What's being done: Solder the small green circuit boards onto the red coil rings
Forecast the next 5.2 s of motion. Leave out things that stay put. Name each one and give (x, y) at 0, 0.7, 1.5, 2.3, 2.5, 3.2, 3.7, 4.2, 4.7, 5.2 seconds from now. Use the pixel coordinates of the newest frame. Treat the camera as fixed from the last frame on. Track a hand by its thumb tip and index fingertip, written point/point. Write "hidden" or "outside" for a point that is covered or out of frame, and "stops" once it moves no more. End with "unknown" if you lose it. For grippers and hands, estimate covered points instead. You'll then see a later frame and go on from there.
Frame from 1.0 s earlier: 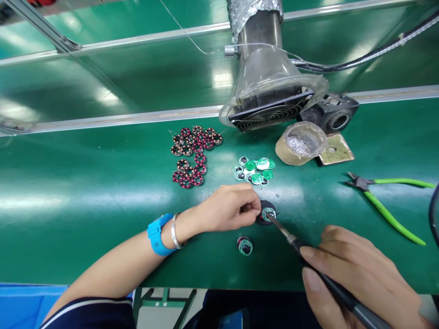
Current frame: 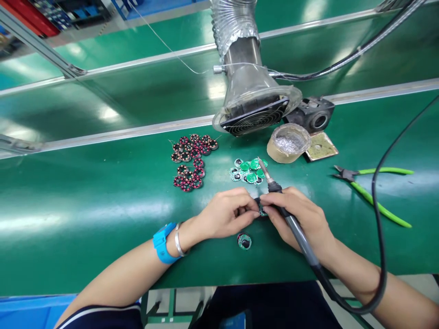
soldering iron: (289, 219) (288, 227) (321, 243) (329, 229) (325, 221) (294, 222) (287, 223) (281, 221) (332, 226) (331, 249)
right hand: (269, 207)/(261, 200) (275, 215)/(260, 208) (302, 237)/(289, 227) (304, 223)/(299, 202) (293, 206)/(288, 195) (272, 210)/(265, 207) (269, 213)/(259, 208) (266, 213)/(253, 203) (301, 215)/(297, 191) (313, 245)/(298, 233)

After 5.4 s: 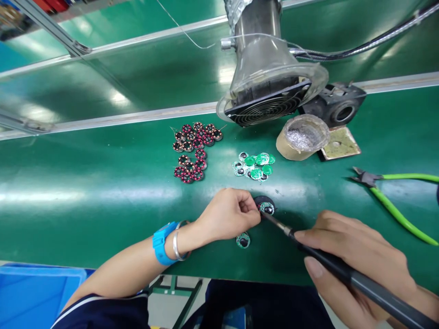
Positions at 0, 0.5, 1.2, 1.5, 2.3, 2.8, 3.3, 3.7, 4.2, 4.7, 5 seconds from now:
soldering iron: (338, 267) (336, 266) (347, 267) (339, 267) (334, 266) (347, 268) (349, 259) (305, 231) (310, 224) (303, 225) (306, 231)
coil ring with green board: (267, 208) (267, 208) (266, 209) (267, 209) (267, 209) (266, 209) (268, 209) (268, 210) (271, 210) (267, 212) (252, 216)
left hand: (254, 216)/(253, 220) (255, 215)/(253, 219) (253, 217)/(254, 220) (252, 217)/(255, 219) (253, 217)/(255, 219) (254, 216)/(254, 219) (255, 215)/(254, 218) (255, 217)/(257, 214) (263, 214)/(262, 210) (265, 220)/(264, 216) (249, 228)/(247, 220)
right hand: (313, 254)/(298, 243) (315, 255)/(299, 243) (321, 253)/(305, 243) (314, 254)/(298, 244) (311, 252)/(294, 243) (318, 252)/(301, 238) (316, 239)/(308, 221) (277, 218)/(271, 209) (275, 217)/(276, 205) (273, 218)/(268, 204) (279, 217)/(270, 207)

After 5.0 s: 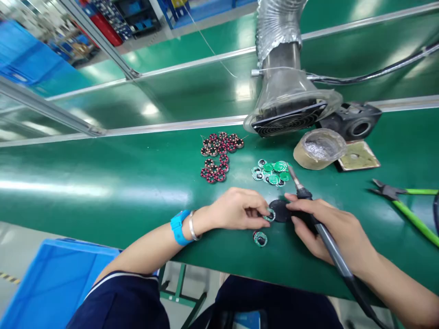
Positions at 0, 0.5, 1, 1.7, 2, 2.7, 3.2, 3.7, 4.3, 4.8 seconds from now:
soldering iron: (322, 231) (317, 231) (318, 231) (316, 231) (321, 227) (309, 226) (316, 223) (296, 225) (315, 222) (318, 219)
coil ring with green board: (260, 239) (260, 239) (260, 239) (260, 239) (260, 239) (259, 238) (218, 101) (221, 106) stops
coil ring with green board: (270, 215) (247, 231) (247, 231) (247, 231) (247, 231) (223, 139) (213, 100) (214, 108) stops
red coil ring: hidden (220, 173) (227, 183) (241, 200) (281, 209) (283, 207) (283, 204) (282, 207) (289, 213) (291, 213)
round black holder disc: (280, 211) (280, 211) (280, 211) (280, 211) (283, 211) (279, 209) (280, 207) (278, 211) (286, 213) (289, 213)
left hand: (267, 225)/(265, 218) (225, 191)/(225, 186) (225, 193)/(233, 181) (243, 212)/(241, 192) (284, 217)/(282, 205) (256, 243)/(263, 232) (223, 99)/(217, 98) (271, 219)/(272, 202) (280, 219)/(284, 223) (286, 212)/(289, 214)
right hand: (295, 217)/(288, 206) (294, 217)/(287, 206) (294, 217)/(288, 206) (295, 216)/(287, 206) (302, 214)/(293, 200) (289, 215)/(283, 206) (290, 214)/(289, 201) (288, 213)/(276, 204) (290, 219)/(290, 203) (295, 217)/(294, 201)

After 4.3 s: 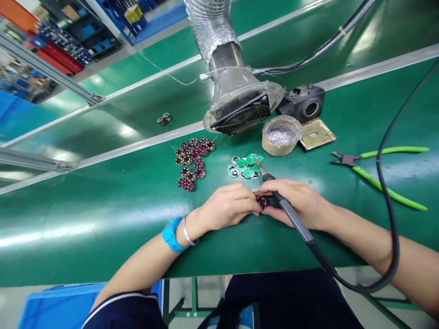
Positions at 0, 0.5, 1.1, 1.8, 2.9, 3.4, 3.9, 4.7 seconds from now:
soldering iron: (285, 205) (288, 201) (295, 201) (305, 202) (288, 207) (287, 210) (288, 221) (306, 239)
small green circuit board: hidden (235, 173) (234, 172) (268, 192) (259, 203) (257, 202) stops
left hand: (256, 211)/(260, 213) (260, 202)/(263, 203) (233, 175)/(234, 170) (258, 211)/(261, 194) (253, 206)/(253, 206) (251, 210)/(253, 210) (250, 207)/(251, 209) (250, 206)/(251, 206)
right hand: (266, 207)/(260, 193) (270, 204)/(263, 190) (277, 200)/(267, 186) (275, 198)/(272, 185) (271, 204)/(257, 196) (268, 206)/(257, 197) (272, 210)/(257, 207) (287, 228)/(274, 220)

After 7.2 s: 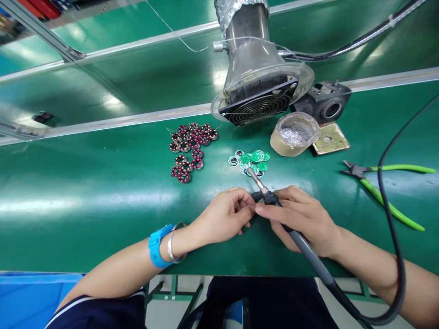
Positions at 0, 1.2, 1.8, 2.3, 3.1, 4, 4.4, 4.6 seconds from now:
soldering iron: (295, 235) (338, 243) (330, 243) (328, 241) (330, 244) (338, 243) (330, 244) (329, 243)
right hand: (273, 217)/(259, 210) (313, 234)/(299, 223) (306, 234)/(291, 225) (305, 233)/(291, 222) (307, 234)/(291, 224) (314, 232)/(298, 222) (306, 233)/(290, 223) (306, 234)/(291, 225)

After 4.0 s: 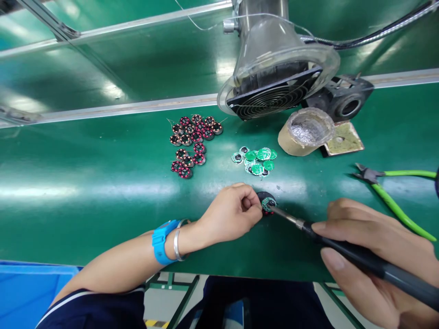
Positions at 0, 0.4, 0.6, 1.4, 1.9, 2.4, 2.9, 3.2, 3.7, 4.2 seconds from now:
soldering iron: (360, 260) (350, 258) (349, 258) (380, 233) (309, 225) (309, 235) (305, 236) (304, 237) (306, 220) (318, 222)
left hand: (257, 210)/(256, 213) (257, 210)/(256, 212) (256, 210)/(256, 213) (273, 221)/(265, 201) (264, 217)/(262, 215) (264, 214)/(258, 214) (259, 214)/(258, 215) (257, 213)/(256, 215) stops
right hand: (329, 242)/(314, 232) (318, 243)/(304, 232) (319, 243)/(305, 234) (330, 211)/(347, 188) (278, 209)/(275, 199) (281, 214)/(271, 210) (278, 214)/(268, 212) (278, 217)/(268, 212) (275, 209)/(269, 199) (287, 209)/(276, 197)

